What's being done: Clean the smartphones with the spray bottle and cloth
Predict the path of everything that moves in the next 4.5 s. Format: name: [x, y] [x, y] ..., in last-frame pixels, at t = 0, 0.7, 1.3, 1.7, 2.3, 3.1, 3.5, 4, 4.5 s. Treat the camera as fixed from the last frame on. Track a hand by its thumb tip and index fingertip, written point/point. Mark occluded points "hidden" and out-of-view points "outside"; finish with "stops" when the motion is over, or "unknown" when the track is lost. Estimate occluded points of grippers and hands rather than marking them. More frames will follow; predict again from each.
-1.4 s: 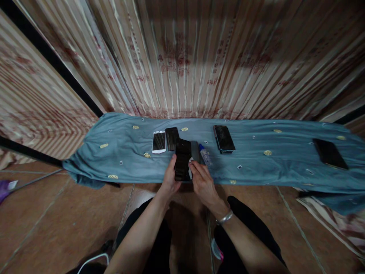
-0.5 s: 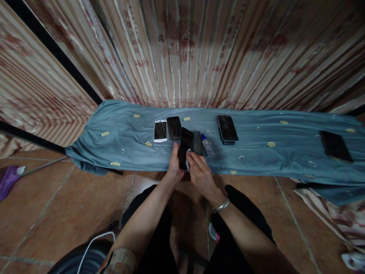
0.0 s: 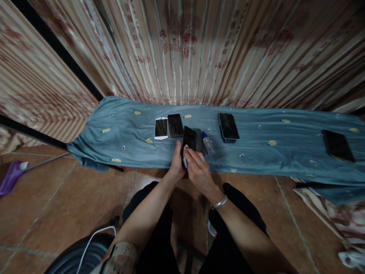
black smartphone: [188, 146] [185, 148] [180, 144] [185, 147] [192, 153] [198, 161] [198, 162] [195, 161] [195, 161]
small white cleaning cloth: [185, 155] [181, 158] [188, 156] [193, 153] [202, 144] [201, 142] [201, 143] [194, 151] [199, 144]
left hand: [179, 140]/[188, 143] [174, 139]/[187, 139] [172, 138]/[184, 138] [180, 143]/[189, 142] [186, 148]/[195, 146] [194, 155]/[204, 154] [192, 151]/[205, 151] [188, 148]/[201, 148] [188, 147]/[203, 147]
right hand: [189, 162]/[182, 150] [185, 167]/[176, 156] [193, 163]/[184, 154] [197, 157]/[189, 148] [204, 147]/[198, 140] [205, 144]/[199, 136] [204, 146]/[196, 140] [197, 156]/[188, 148] [202, 151]/[195, 140]

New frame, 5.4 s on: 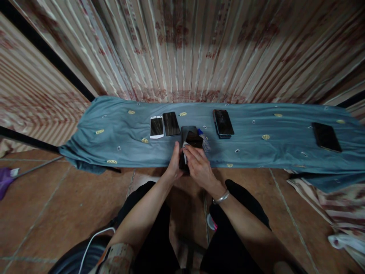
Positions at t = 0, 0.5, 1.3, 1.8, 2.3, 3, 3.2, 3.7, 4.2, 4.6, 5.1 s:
black smartphone: [190, 152] [185, 146] [178, 143] [183, 146] [189, 151] [193, 155] [194, 156] [192, 154] [188, 148] [184, 146] [188, 148]
small white cleaning cloth: [185, 151] [176, 161] [184, 159] [192, 149] [198, 139] [196, 137] [196, 137] [191, 142] [180, 154] [176, 159] [183, 147]
left hand: [177, 142]/[193, 145] [171, 139]/[187, 139] [169, 136]/[180, 135] [177, 142]/[186, 142] [184, 145]/[192, 143] [192, 148]/[195, 150] [193, 148]/[196, 149] [185, 145]/[193, 143] [175, 142]/[185, 144] [170, 142]/[186, 143] [178, 142]/[187, 144]
right hand: [189, 159]/[181, 147] [180, 169]/[170, 158] [189, 166]/[180, 155] [196, 155]/[188, 145] [202, 146]/[195, 136] [199, 143]/[192, 133] [200, 144]/[192, 133] [195, 150]/[187, 138] [186, 165]/[177, 151] [182, 169]/[173, 156] [188, 158]/[179, 145]

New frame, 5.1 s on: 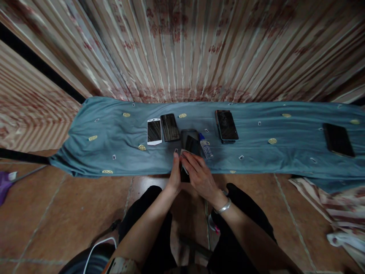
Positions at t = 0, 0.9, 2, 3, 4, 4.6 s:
black smartphone: [189, 158] [193, 166] [181, 156] [179, 153] [194, 161] [196, 169]
small white cleaning cloth: [183, 158] [195, 146] [190, 157] [182, 168] [189, 157] [196, 151]
left hand: [178, 152]/[188, 152] [190, 157]/[196, 155] [175, 150]/[181, 150] [170, 149]/[186, 147] [185, 155]/[194, 155] [193, 161]/[201, 160]
right hand: [189, 169]/[179, 156] [200, 153]/[193, 138] [195, 162]/[187, 151] [187, 177]/[178, 169] [193, 164]/[185, 151] [201, 157]/[193, 145]

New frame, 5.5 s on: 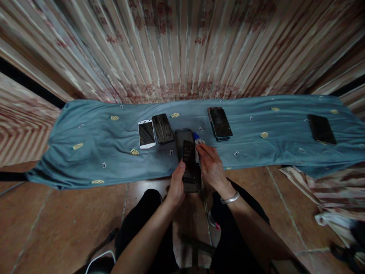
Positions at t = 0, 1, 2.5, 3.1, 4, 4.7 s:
black smartphone: [190, 166] [191, 166] [176, 158] [179, 159] [189, 166] [192, 171]
small white cleaning cloth: [198, 150] [199, 150] [185, 166] [184, 162] [195, 150] [192, 148]
left hand: [184, 161]/[193, 157] [186, 161]/[193, 156] [169, 154]/[176, 153] [168, 153]/[180, 153] [184, 160]/[191, 157] [189, 162]/[196, 159]
right hand: [202, 156]/[194, 145] [204, 155]/[195, 145] [190, 173]/[180, 165] [189, 170]/[180, 159] [199, 156]/[191, 146] [196, 156]/[187, 144]

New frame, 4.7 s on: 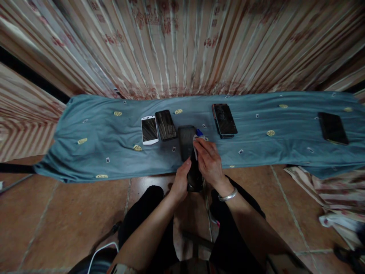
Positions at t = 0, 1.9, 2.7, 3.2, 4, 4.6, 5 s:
black smartphone: [194, 167] hidden [195, 165] [193, 161] [185, 155] [175, 152] [173, 151]
small white cleaning cloth: [195, 145] [196, 144] [201, 145] [203, 147] [192, 158] [186, 174] [185, 171]
right hand: [199, 152]/[190, 141] [201, 152]/[193, 140] [206, 149]/[198, 137] [207, 149]/[201, 136] [196, 158]/[190, 148] [189, 172]/[181, 161] [188, 174]/[182, 166]

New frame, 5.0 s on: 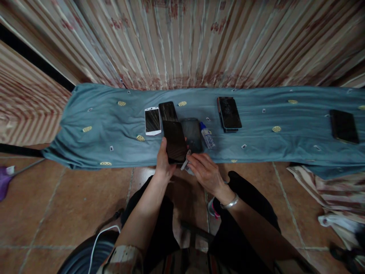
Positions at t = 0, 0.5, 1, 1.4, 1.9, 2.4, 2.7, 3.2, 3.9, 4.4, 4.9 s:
black smartphone: [175, 142] [182, 143] [191, 146] [196, 150] [199, 157] [200, 156] [194, 151] [184, 145] [187, 145] [196, 151] [200, 154]
small white cleaning cloth: [186, 162] [184, 159] [186, 159] [191, 153] [197, 146] [201, 142] [197, 146] [187, 159] [200, 161] [208, 150] [214, 146]
left hand: [165, 136]/[179, 135] [171, 139]/[188, 139] [179, 140]/[192, 142] [184, 144]/[193, 146] [191, 145]/[200, 142] [195, 146]/[202, 145] [188, 143]/[195, 143] [177, 139]/[186, 140] [178, 139]/[187, 140] [189, 144]/[196, 147] [192, 146]/[198, 151]
right hand: [190, 164]/[183, 156] [187, 167]/[179, 160] [190, 164]/[181, 155] [195, 157]/[186, 147] [201, 149]/[192, 139] [205, 143]/[197, 134] [200, 150]/[192, 140] [191, 164]/[181, 157] [198, 153]/[198, 150] [209, 142]/[208, 139] [215, 138]/[215, 135]

